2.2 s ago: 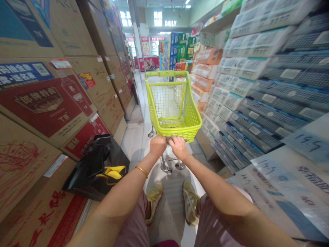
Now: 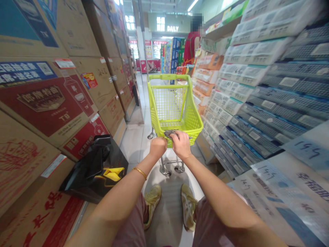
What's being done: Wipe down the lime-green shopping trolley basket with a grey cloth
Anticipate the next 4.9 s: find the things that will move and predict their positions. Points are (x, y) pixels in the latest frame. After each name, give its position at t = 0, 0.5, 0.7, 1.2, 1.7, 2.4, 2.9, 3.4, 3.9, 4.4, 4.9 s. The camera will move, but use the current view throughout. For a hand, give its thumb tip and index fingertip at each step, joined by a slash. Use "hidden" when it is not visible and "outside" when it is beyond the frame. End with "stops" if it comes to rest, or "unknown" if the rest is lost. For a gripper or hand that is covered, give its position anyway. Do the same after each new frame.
grey cloth: (170, 134) (170, 145) (170, 140) (170, 139) (170, 140) (169, 145) (170, 135) (170, 143) (170, 137) (170, 144) (170, 136)
right hand: (173, 139)/(169, 135) (170, 149)/(169, 149) (171, 144)/(168, 142) (171, 142)/(168, 139) (170, 144)/(168, 142) (169, 149)/(168, 149) (172, 138)/(169, 136) (171, 147)/(168, 146) (173, 139)/(168, 137) (170, 148)/(168, 147) (173, 140)/(169, 137)

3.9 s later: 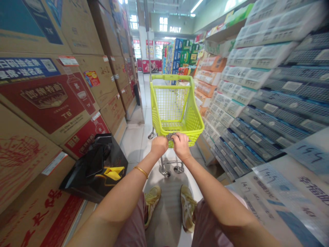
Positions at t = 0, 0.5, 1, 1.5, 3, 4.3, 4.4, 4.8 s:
grey cloth: (172, 137) (171, 145) (172, 137) (171, 144) (177, 131) (171, 138) (170, 140) (168, 140)
left hand: (166, 141)/(164, 142) (167, 140)/(165, 143) (166, 141)/(165, 142) (166, 140)/(164, 143) (171, 133)/(172, 129) (169, 130)/(168, 134) (168, 129)/(167, 133) (165, 130)/(164, 133)
right hand: (175, 140)/(171, 138) (172, 149)/(170, 148) (175, 140)/(171, 137) (173, 148)/(170, 147) (180, 136)/(176, 132) (172, 143)/(170, 141) (170, 145)/(168, 143) (168, 144)/(166, 142)

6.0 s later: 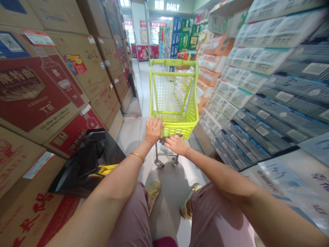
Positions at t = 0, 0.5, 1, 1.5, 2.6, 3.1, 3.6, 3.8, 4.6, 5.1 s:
grey cloth: (163, 141) (165, 133) (165, 135) (166, 134) (165, 139) (167, 131) (166, 131) (168, 127) (169, 130) (170, 128)
right hand: (165, 145)/(165, 144) (166, 138)/(165, 137) (166, 139)/(165, 139) (166, 139)/(166, 140) (164, 142)/(163, 142) (167, 135)/(166, 134) (166, 136)/(164, 135) (171, 128)/(168, 127) (167, 134)/(166, 133) (171, 133)/(169, 131)

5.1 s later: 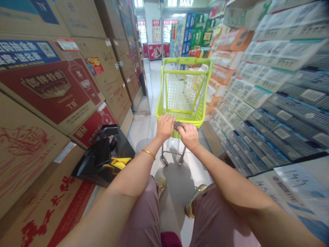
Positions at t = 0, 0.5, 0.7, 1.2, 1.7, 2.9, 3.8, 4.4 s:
grey cloth: (178, 126) (176, 125) (179, 121) (174, 132) (178, 119) (176, 126) (176, 125) (179, 120)
right hand: (179, 130)/(176, 128) (178, 129)/(176, 127) (183, 123)/(179, 120) (174, 137)/(173, 136) (179, 125)/(176, 123) (175, 132)/(174, 131) (176, 130)/(175, 129) (183, 122)/(180, 120)

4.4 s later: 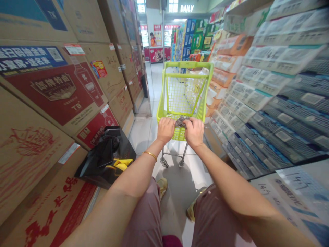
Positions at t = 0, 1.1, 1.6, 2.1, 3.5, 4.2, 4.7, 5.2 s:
grey cloth: (181, 122) (179, 125) (177, 127) (176, 128) (178, 128) (181, 129) (185, 122) (180, 133)
right hand: (186, 124)/(182, 122) (180, 130)/(177, 128) (179, 131)/(176, 129) (176, 134)/(174, 133) (179, 132)/(177, 130) (181, 136)/(179, 135) (189, 125)/(184, 122) (179, 137)/(178, 137)

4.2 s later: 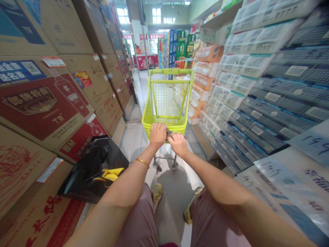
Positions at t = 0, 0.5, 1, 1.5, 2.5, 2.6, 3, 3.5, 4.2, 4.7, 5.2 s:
grey cloth: (169, 133) (171, 127) (168, 137) (170, 126) (169, 125) (168, 127) (168, 137) (169, 131) stops
right hand: (169, 140)/(167, 139) (175, 129)/(171, 126) (167, 141)/(167, 141) (174, 129)/(170, 126) (172, 130)/(169, 129) (171, 134)/(168, 132) (167, 141)/(166, 141) (170, 135)/(168, 134) stops

